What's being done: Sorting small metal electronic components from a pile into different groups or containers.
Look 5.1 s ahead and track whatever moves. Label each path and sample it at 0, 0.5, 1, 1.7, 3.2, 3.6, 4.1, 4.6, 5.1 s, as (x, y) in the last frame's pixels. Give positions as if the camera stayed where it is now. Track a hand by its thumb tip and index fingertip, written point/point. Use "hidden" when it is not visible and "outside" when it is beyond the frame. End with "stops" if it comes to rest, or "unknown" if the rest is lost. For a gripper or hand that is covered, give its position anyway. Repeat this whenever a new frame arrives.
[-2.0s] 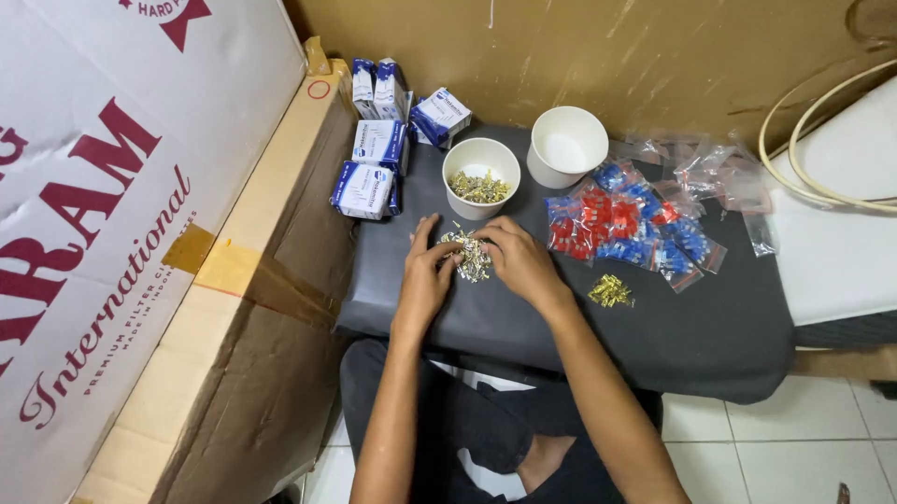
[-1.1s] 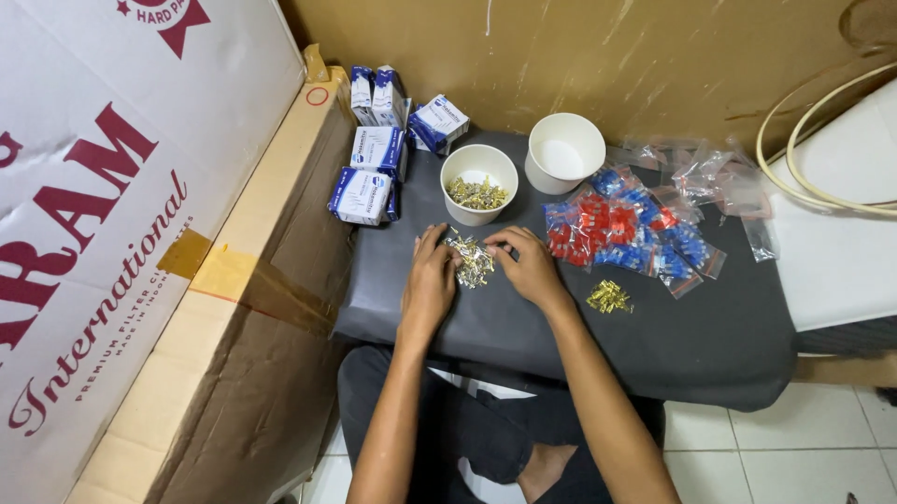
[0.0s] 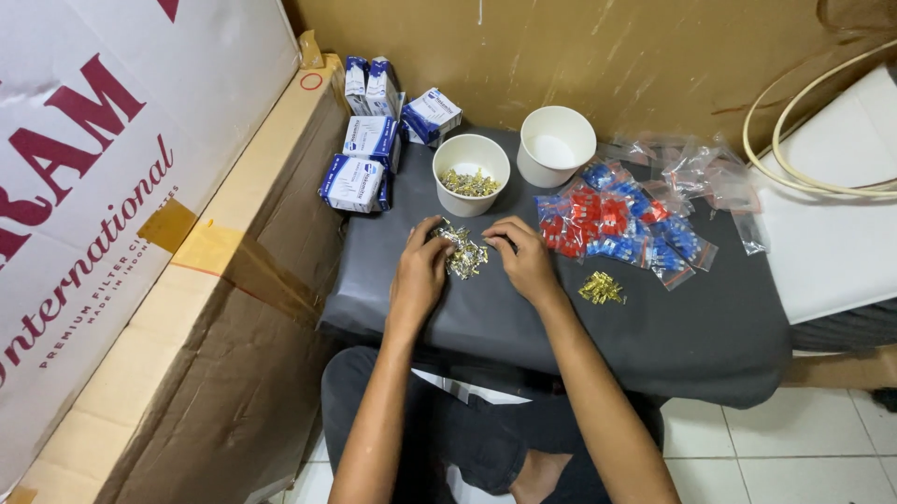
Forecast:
small gold metal terminal: hidden hidden hidden (482, 240) (520, 240) (622, 268) (620, 279) hidden hidden
small gold metal terminal: hidden hidden hidden hidden (489, 252) (592, 275) (606, 281) hidden hidden
left hand: (453, 249)/(452, 247) (454, 255)/(454, 248) (455, 251)/(454, 249) (455, 254)/(463, 245) (488, 249)/(489, 246) (593, 278)/(591, 273) (602, 286)/(607, 280) (598, 285)/(605, 275) (598, 287)/(599, 276)
right hand: (488, 237)/(482, 235) (491, 238)/(482, 235) (485, 239)/(481, 238) (485, 237)/(482, 238) (523, 240)/(524, 235) (625, 270)/(626, 263) (629, 281)/(625, 274) (630, 305)/(626, 290) (638, 297)/(632, 290)

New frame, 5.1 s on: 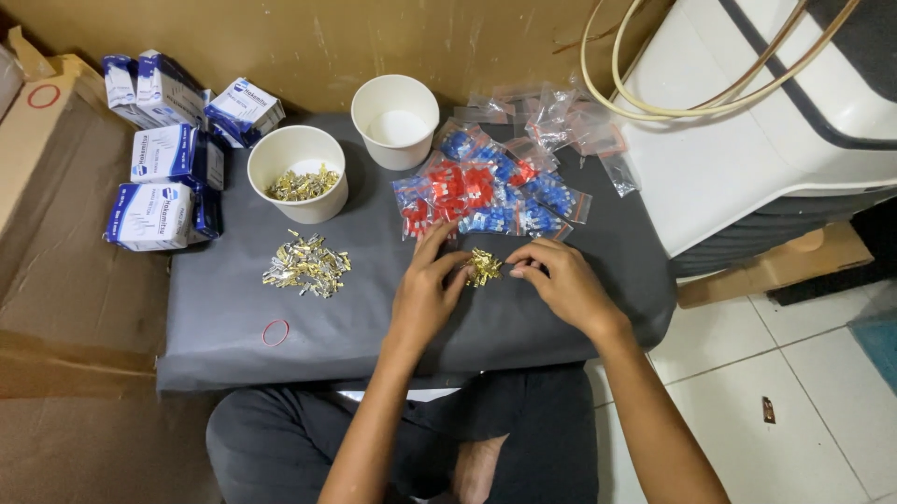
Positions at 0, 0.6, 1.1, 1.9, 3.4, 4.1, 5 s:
small gold metal terminal: hidden hidden hidden hidden (456, 257) (486, 254) hidden
small gold metal terminal: hidden hidden hidden hidden (427, 267) (447, 270) hidden
left hand: (473, 269)/(471, 257) (401, 265)/(397, 255) (262, 286)/(258, 273) (278, 264)/(278, 253) (420, 274)/(413, 269) (440, 274)/(435, 270) (294, 284)/(287, 274)
right hand: (515, 271)/(508, 264) (432, 240)/(427, 244) (278, 255)/(269, 253) (294, 255)/(289, 247) (464, 259)/(462, 248) (492, 256)/(486, 252) (355, 272)/(345, 259)

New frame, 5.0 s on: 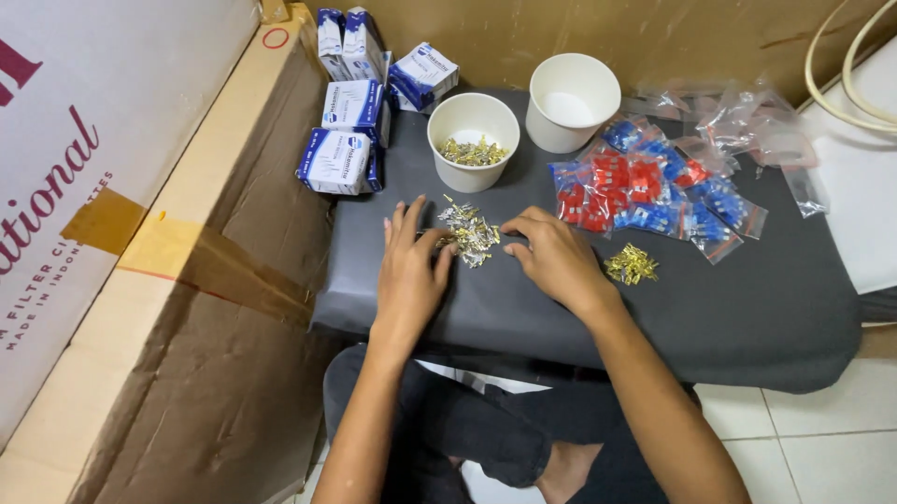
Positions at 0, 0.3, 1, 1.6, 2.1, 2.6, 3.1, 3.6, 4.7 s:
small gold metal terminal: hidden hidden (498, 238) (515, 238) (550, 241) (659, 260) (653, 259) hidden hidden
left hand: (453, 250)/(448, 239) (469, 250)/(459, 234) (482, 250)/(480, 234) (505, 247)/(502, 238) (533, 241)/(526, 238) (633, 258)/(630, 253) (604, 256)/(600, 248) (491, 255)/(489, 244) (481, 247)/(482, 237)
right hand: (513, 248)/(504, 233) (504, 240)/(497, 222) (511, 238)/(508, 237) (529, 238)/(523, 238) (566, 247)/(560, 243) (667, 265)/(665, 255) (661, 264)/(658, 255) (556, 263)/(547, 247) (507, 255)/(506, 249)

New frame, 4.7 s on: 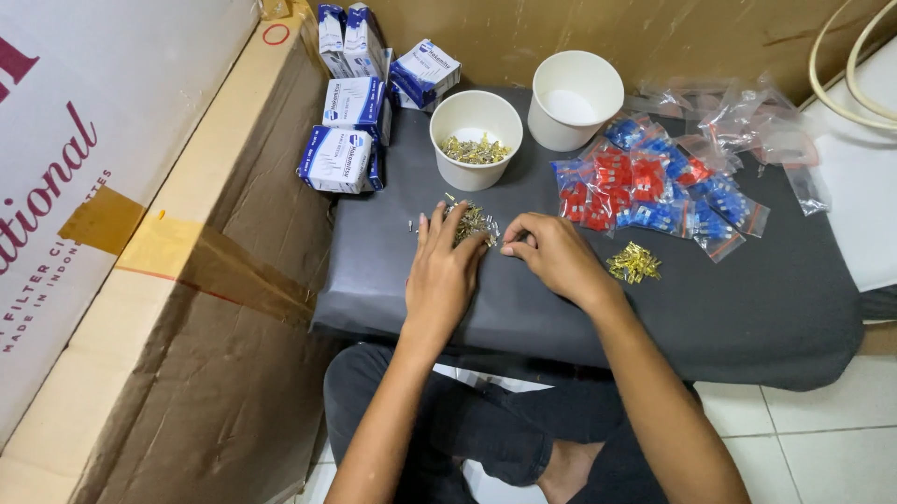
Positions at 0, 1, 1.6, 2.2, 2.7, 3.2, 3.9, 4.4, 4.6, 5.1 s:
small gold metal terminal: (500, 249) (515, 247) (573, 253) (666, 256) (657, 250) hidden hidden hidden hidden hidden
left hand: (485, 246)/(485, 236) (493, 238)/(487, 238) (533, 238)/(529, 237) (638, 254)/(636, 252) (592, 250)/(590, 245) (480, 237)/(477, 233) (458, 229)/(460, 216) (454, 223)/(458, 214) (461, 223)/(463, 214) (462, 231)/(461, 224)
right hand: (510, 254)/(509, 247) (524, 250)/(517, 245) (584, 256)/(578, 247) (675, 257)/(667, 248) (662, 257)/(654, 244) (540, 247)/(529, 234) (480, 219)/(468, 213) (476, 212)/(469, 206) (479, 215)/(470, 211) (485, 214)/(476, 212)

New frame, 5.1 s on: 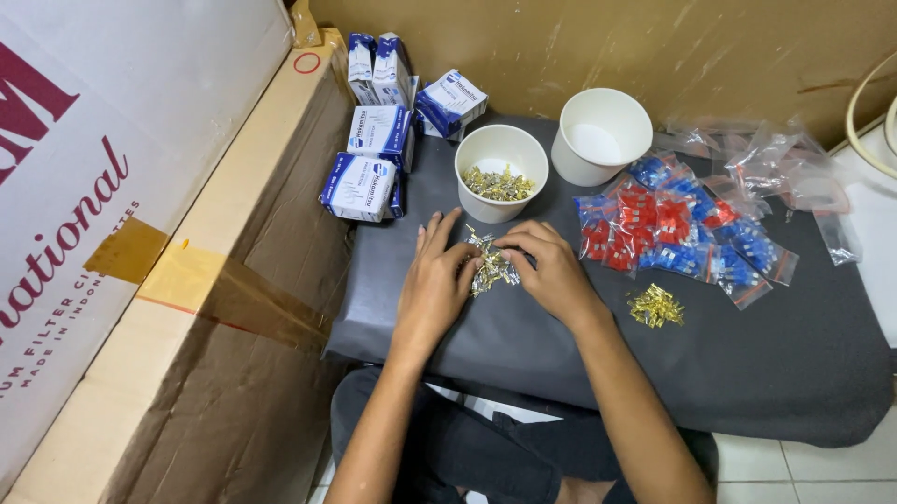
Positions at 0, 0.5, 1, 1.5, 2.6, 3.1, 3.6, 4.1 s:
small gold metal terminal: hidden hidden hidden hidden hidden hidden (557, 275) (684, 300)
left hand: (481, 264)/(479, 257) (484, 263)/(481, 253) (479, 258)/(478, 255) (478, 259)/(477, 258) (476, 261)/(475, 259) (475, 262)/(474, 257) (551, 287)/(550, 281) (673, 309)/(675, 303)
right hand: (504, 249)/(495, 245) (500, 252)/(495, 251) (505, 254)/(502, 245) (502, 262)/(500, 262) (500, 262)/(499, 260) (498, 255)/(493, 253) (561, 278)/(561, 269) (689, 303)/(687, 297)

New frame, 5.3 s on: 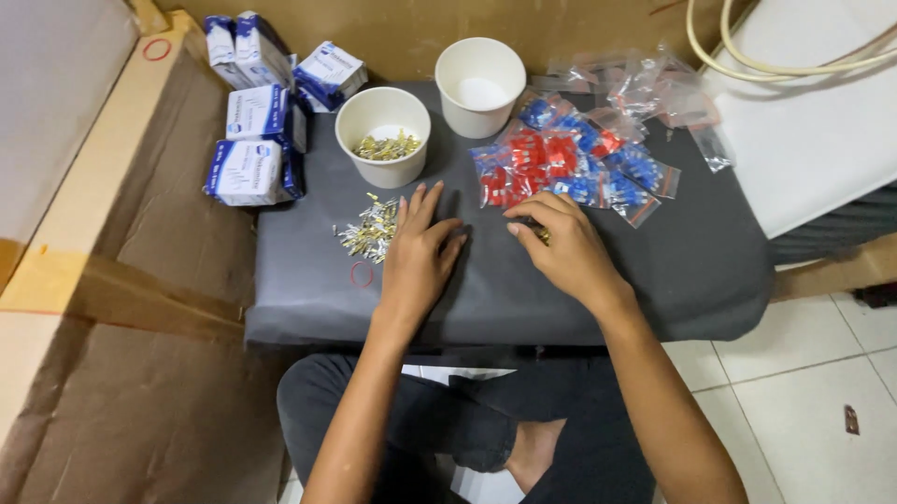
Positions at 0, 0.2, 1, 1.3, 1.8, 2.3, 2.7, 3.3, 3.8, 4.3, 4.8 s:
small gold metal terminal: hidden hidden hidden hidden hidden hidden (416, 234) (430, 235) (505, 228) (583, 228) (576, 219)
small gold metal terminal: hidden hidden hidden hidden hidden hidden hidden hidden (481, 236) (557, 233) hidden
left hand: (462, 241)/(460, 225) (401, 240)/(403, 227) (352, 249)/(351, 241) (354, 242)/(353, 238) (366, 238)/(365, 229) (392, 250)/(388, 244) (398, 254)/(392, 249) (391, 244)/(389, 239) (475, 243)/(469, 241) (554, 240)/(549, 234) (545, 239)/(543, 232)
right hand: (515, 228)/(507, 216) (456, 237)/(447, 222) (392, 243)/(384, 234) (394, 245)/(389, 239) (392, 234)/(388, 231) (411, 234)/(405, 232) (426, 236)/(418, 231) (438, 236)/(429, 230) (513, 233)/(504, 225) (590, 229)/(583, 222) (582, 222)/(572, 216)

